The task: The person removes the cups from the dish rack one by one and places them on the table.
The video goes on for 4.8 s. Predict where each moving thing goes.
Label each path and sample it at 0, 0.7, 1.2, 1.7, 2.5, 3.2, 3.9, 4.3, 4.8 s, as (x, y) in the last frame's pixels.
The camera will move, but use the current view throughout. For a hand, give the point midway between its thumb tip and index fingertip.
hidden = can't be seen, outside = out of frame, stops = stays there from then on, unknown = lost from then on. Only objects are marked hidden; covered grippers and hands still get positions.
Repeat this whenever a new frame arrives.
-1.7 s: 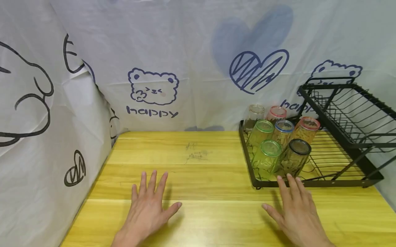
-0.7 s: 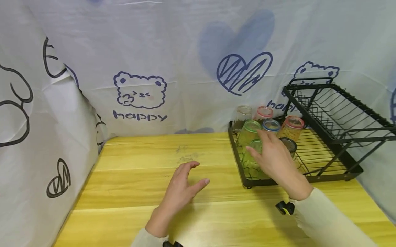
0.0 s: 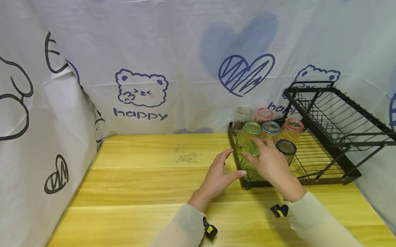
green plastic cup: (252, 160) (248, 149) (236, 151) (222, 156) (202, 168) (188, 171) (155, 168) (130, 162) (119, 160)
left hand: (235, 157) (228, 149) (219, 148) (207, 151) (189, 160) (183, 162) (158, 157) (136, 148) (126, 145)
right hand: (244, 144) (251, 135) (243, 136) (234, 142) (215, 154) (209, 164) (235, 168) (235, 172) (230, 178)

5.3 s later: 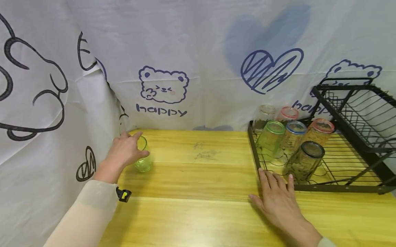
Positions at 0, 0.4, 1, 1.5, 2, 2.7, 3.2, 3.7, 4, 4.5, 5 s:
right hand: (251, 179) (252, 178) (252, 178) (253, 177) (256, 171) (271, 132) (268, 119) (261, 122) (260, 124) stops

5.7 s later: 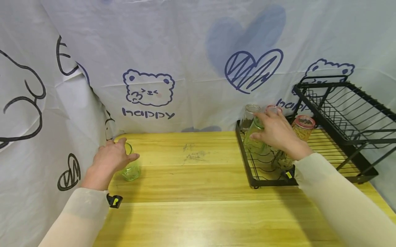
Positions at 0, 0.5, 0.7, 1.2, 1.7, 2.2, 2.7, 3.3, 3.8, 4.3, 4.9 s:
green plastic cup: (127, 164) (116, 160) stops
green plastic cup: (255, 134) (255, 135) (252, 134) (242, 142) (236, 148) (233, 151) (229, 154) (224, 157) (217, 159) (211, 159) (177, 157)
left hand: (134, 145) (148, 139) (160, 138) (198, 134) (212, 139) (212, 140) (211, 140) (210, 144) (209, 147) (207, 149) (179, 146)
right hand: (248, 124) (250, 122) (249, 121) (244, 130) (241, 136) (241, 139) (239, 143) (234, 147) (230, 150) (226, 155) (240, 165)

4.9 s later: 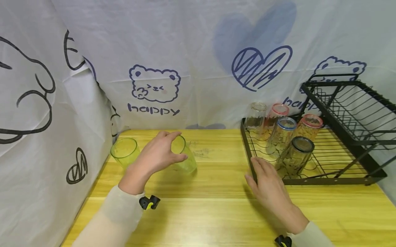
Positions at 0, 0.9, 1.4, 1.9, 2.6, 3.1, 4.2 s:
green plastic cup: (183, 154) (159, 157) stops
left hand: (184, 143) (164, 144) stops
right hand: (245, 164) (245, 172) unknown

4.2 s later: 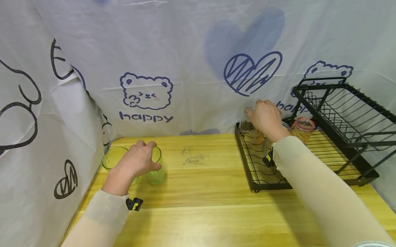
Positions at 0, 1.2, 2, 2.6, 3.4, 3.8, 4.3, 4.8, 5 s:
clear plastic cup: (248, 121) (247, 122) (247, 122) (249, 124) (239, 140) (235, 150) (227, 163) (221, 169) (221, 169)
left hand: (159, 153) (159, 153) (160, 152) (166, 143) (188, 146) (194, 147) (204, 152) (210, 157) (212, 159)
right hand: (248, 111) (242, 116) (241, 110) (247, 107) (245, 125) (244, 134) (239, 147) (234, 155) (234, 156)

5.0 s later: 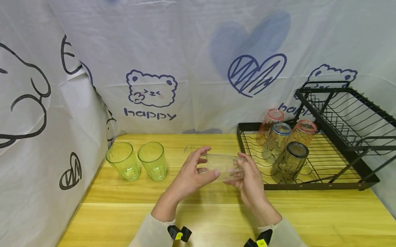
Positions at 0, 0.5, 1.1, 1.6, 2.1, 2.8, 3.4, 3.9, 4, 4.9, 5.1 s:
clear plastic cup: (222, 167) (222, 167) (218, 163) (205, 159) (194, 157) (188, 161) (186, 162) stops
left hand: (213, 157) (214, 160) (211, 157) (200, 152) (195, 148) (191, 151) stops
right hand: (235, 155) (234, 156) (236, 156) (241, 164) (241, 172) stops

